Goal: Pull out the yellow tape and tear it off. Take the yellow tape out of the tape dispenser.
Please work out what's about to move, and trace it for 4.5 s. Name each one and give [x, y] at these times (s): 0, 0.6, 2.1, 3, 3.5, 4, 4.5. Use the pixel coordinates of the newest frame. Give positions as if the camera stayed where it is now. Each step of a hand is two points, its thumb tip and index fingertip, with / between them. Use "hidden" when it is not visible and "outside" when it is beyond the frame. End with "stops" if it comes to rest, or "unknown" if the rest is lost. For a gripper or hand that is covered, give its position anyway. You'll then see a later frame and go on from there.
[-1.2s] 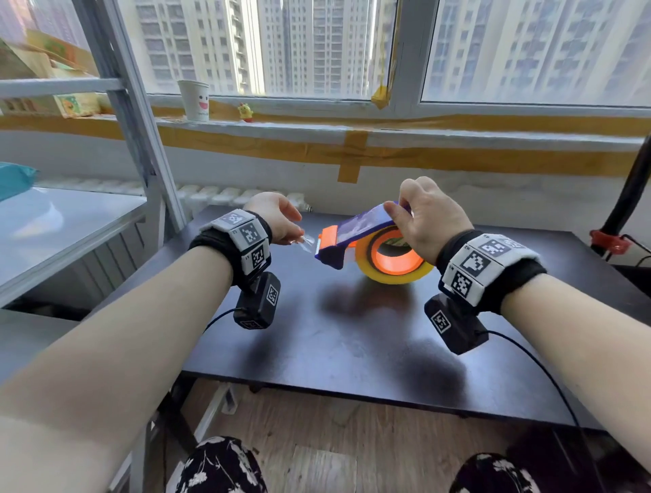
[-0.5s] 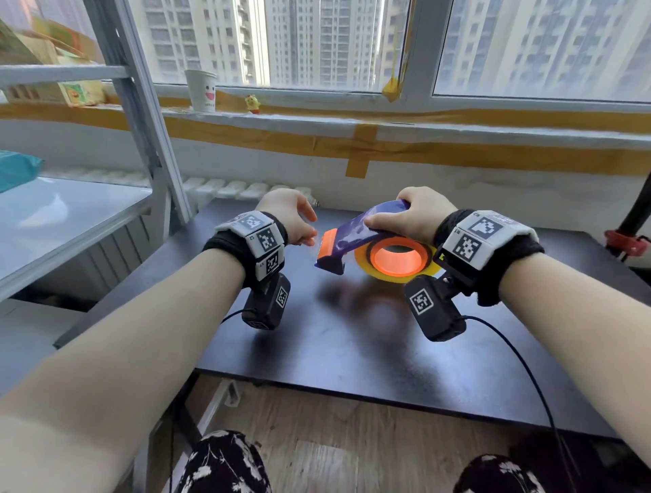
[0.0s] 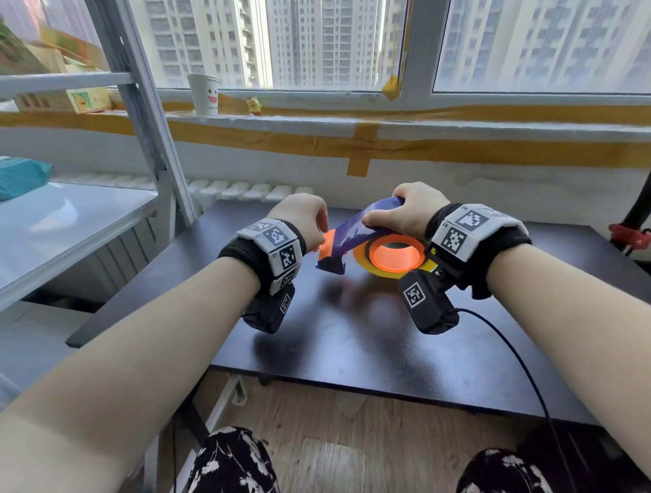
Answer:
purple and orange tape dispenser: [363, 234] [361, 245] [484, 257] [513, 246] stops
yellow tape roll: [395, 259] [393, 269] hidden [557, 273] [557, 273] [557, 273] [544, 268]
small translucent piece of tape: [321, 236] [334, 231] [424, 215] hidden hidden [387, 224] hidden
left hand: [316, 236]/[326, 234] [329, 219]/[331, 213] [422, 216]/[423, 199] [401, 219]/[401, 206] unknown
right hand: [363, 215]/[394, 217] [359, 229]/[388, 227] [473, 238]/[510, 241] [411, 217]/[423, 213] unknown

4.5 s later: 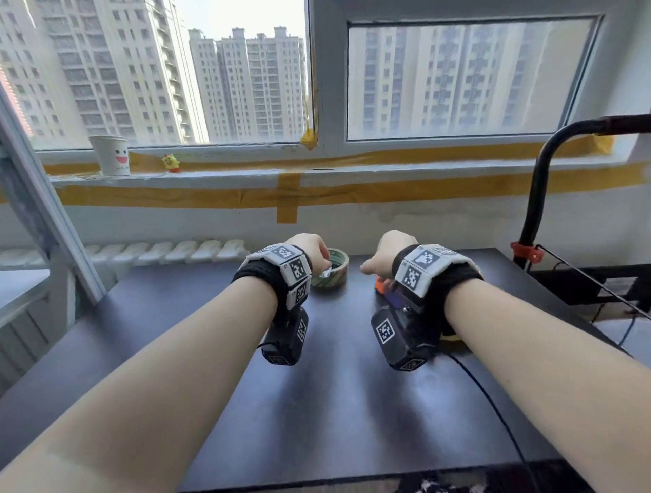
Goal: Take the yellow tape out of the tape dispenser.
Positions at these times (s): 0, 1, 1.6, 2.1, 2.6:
purple and orange tape dispenser: [390, 292] [411, 274] [406, 258] [405, 260] [391, 258]
yellow tape roll: [465, 301] [444, 295] [415, 281] [420, 283] [413, 275]
left hand: [328, 259]/[329, 257] [369, 268]/[367, 266] [389, 273]/[387, 260] [389, 268]/[392, 264] [360, 266]/[358, 258]
right hand: [364, 268]/[378, 272] [421, 265]/[427, 272] [412, 218]/[417, 230] [395, 256]/[400, 237] [389, 254]/[388, 233]

